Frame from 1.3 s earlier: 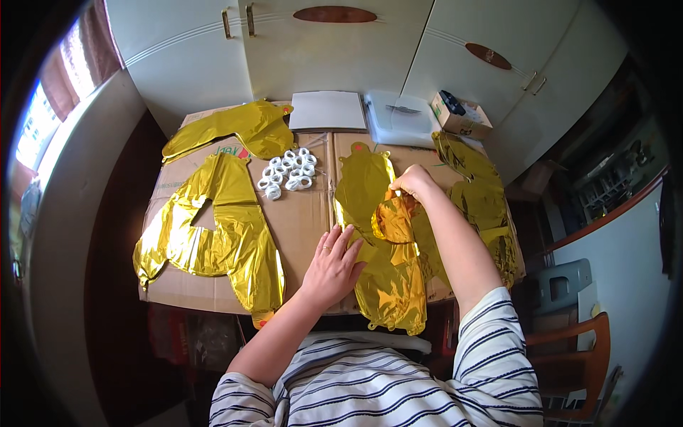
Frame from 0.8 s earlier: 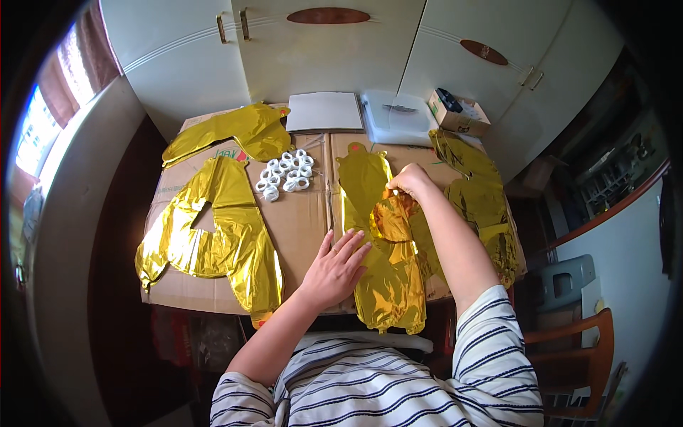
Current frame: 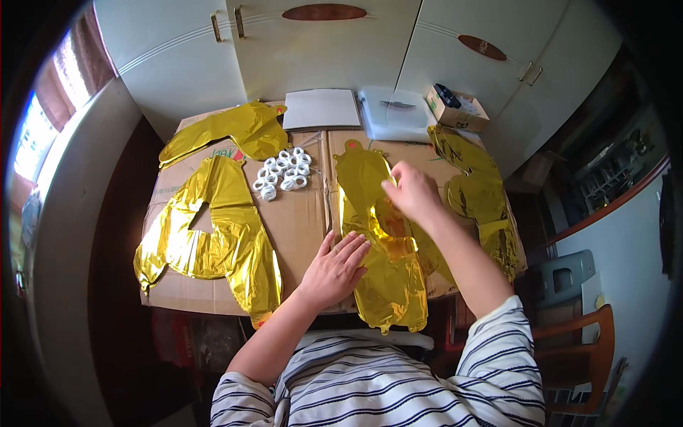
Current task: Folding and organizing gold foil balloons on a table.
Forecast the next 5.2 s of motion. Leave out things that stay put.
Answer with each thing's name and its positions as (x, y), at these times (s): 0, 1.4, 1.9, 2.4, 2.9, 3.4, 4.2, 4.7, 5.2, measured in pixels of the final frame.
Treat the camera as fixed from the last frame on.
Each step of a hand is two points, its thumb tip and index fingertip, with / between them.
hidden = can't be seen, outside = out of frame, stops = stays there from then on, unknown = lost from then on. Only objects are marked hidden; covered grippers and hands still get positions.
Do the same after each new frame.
left hand: (363, 269)/(369, 242) (349, 230)/(348, 206) (350, 229)/(347, 201) (349, 230)/(348, 199) (348, 229)/(345, 196) (349, 231)/(345, 198) (346, 227)/(345, 196) (346, 226)/(342, 188) (346, 228)/(341, 182)
right hand: (385, 184)/(397, 184) (357, 292)/(358, 277) (357, 292)/(357, 277) (380, 260)/(386, 248) (381, 263)/(379, 251) (377, 264)/(376, 252) (347, 282)/(345, 260) (350, 301)/(348, 280) (352, 319)/(349, 299)

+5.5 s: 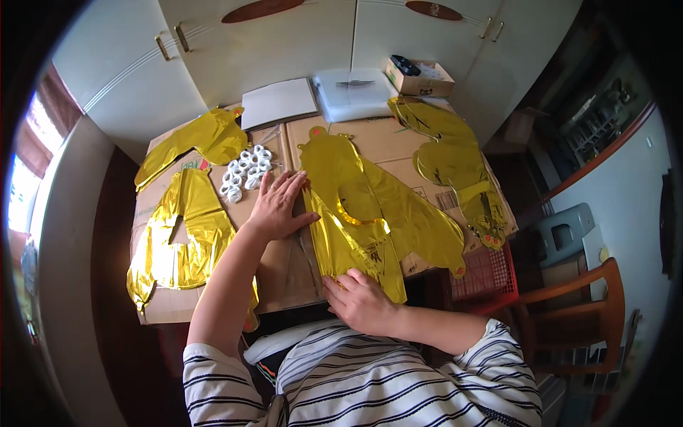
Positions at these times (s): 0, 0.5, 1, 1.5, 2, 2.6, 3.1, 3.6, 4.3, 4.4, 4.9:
right hand: (335, 308)/(328, 288) (332, 308)/(329, 290) (454, 236)/(466, 224) (453, 253)/(456, 265) (365, 283)/(372, 276) (377, 280)/(382, 276) (386, 246)/(387, 235) (374, 251)/(373, 224) (373, 240)/(370, 219) stops

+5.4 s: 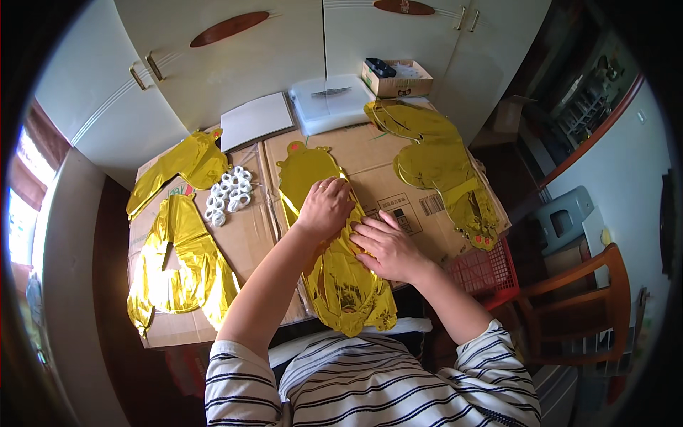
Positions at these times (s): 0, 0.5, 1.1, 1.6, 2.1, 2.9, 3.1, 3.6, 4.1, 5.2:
left hand: (350, 203)/(348, 184) (353, 202)/(349, 185) (352, 203)/(349, 183) (352, 203)/(349, 183) (352, 203)/(349, 183) (352, 204)/(344, 173) (351, 204)/(343, 172) (319, 216)/(308, 194) (332, 327)/(339, 306) (352, 304)/(361, 309)
right hand: (361, 257)/(355, 236) (362, 256)/(356, 236) (375, 238)/(368, 218) (376, 247)/(370, 227) (390, 283)/(382, 260) (391, 286)/(384, 263) (394, 290)/(387, 269) (390, 288)/(386, 268) (323, 302)/(339, 281) (341, 294)/(348, 287)

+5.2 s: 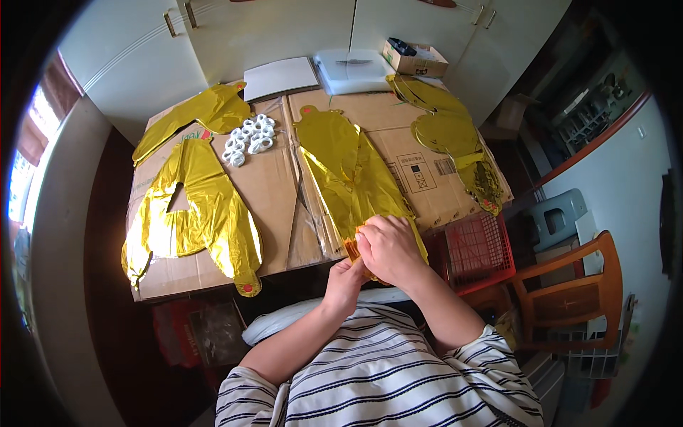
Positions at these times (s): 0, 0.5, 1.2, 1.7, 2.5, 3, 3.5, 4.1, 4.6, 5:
gold foil letter A balloon: (355, 190) (358, 196) (354, 212) (409, 203) (369, 212) (369, 209) (360, 181) stops
left hand: (365, 254)/(374, 260) (394, 272)/(392, 257) (370, 254)/(394, 247) (395, 246)/(404, 249) (349, 261)/(353, 271) (348, 258)/(349, 265) (335, 213)/(321, 202) (331, 189)/(325, 170) (327, 190)/(309, 168) (325, 189)/(306, 170)
right hand: (359, 238)/(365, 232) (368, 254)/(375, 245) (413, 242)/(420, 243) (451, 229)/(448, 231) (405, 247)/(399, 248) (401, 242)/(398, 247) (388, 200)/(385, 202) (393, 198)/(398, 205) (386, 167)/(392, 173) (382, 175)/(390, 179)

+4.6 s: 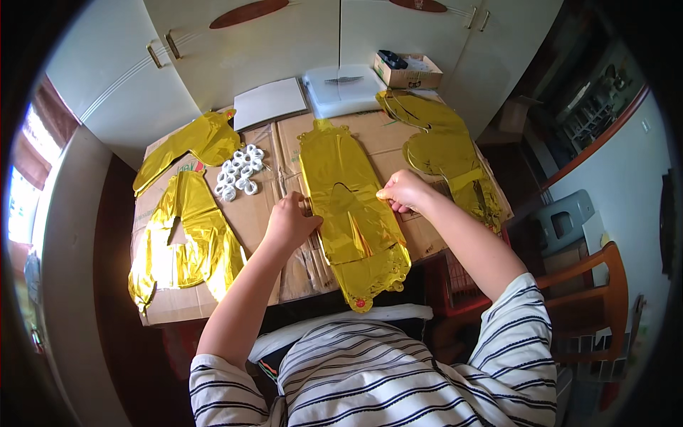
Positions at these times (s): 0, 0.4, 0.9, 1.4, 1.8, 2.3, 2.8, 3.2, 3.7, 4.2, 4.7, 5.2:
left hand: (318, 221)/(299, 199) (317, 218)/(298, 199) (315, 220)/(296, 198) (323, 226)/(299, 206) (323, 226)/(302, 226) (314, 215)/(305, 219) (310, 212)/(309, 213) (311, 213)/(308, 220) stops
right hand: (378, 193)/(385, 198) (373, 201)/(382, 205) (378, 203)/(382, 199) (378, 202)/(383, 189) (371, 211)/(379, 192) (373, 210)/(378, 190) (373, 209)/(377, 193) (378, 203)/(379, 195) (379, 204)/(380, 192) (378, 201)/(381, 189) (382, 209)/(384, 192) (383, 209)/(384, 193)

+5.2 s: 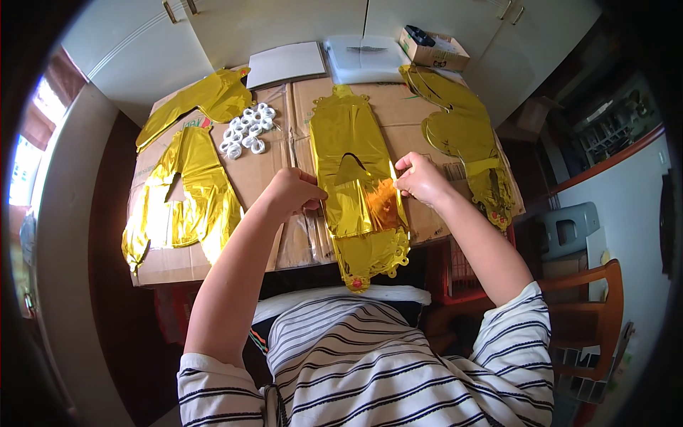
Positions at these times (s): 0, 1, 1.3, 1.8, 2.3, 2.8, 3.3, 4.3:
gold foil letter A balloon: (357, 180) (357, 182) (358, 182) (358, 182) (359, 180) (359, 181) (359, 180) (363, 197)
left hand: (325, 193)/(318, 187) (324, 201)/(315, 190) (324, 200)/(316, 189) (325, 200)/(315, 189) (325, 200)/(314, 188) (326, 200)/(315, 187) (325, 201)/(315, 187) (329, 216)/(318, 197)
right hand: (395, 183)/(398, 168) (392, 186)/(395, 170) (394, 186)/(396, 169) (402, 215)/(404, 179) (409, 224)/(411, 220) (413, 219)/(418, 215) (412, 222)/(419, 218) (401, 214)/(414, 215)

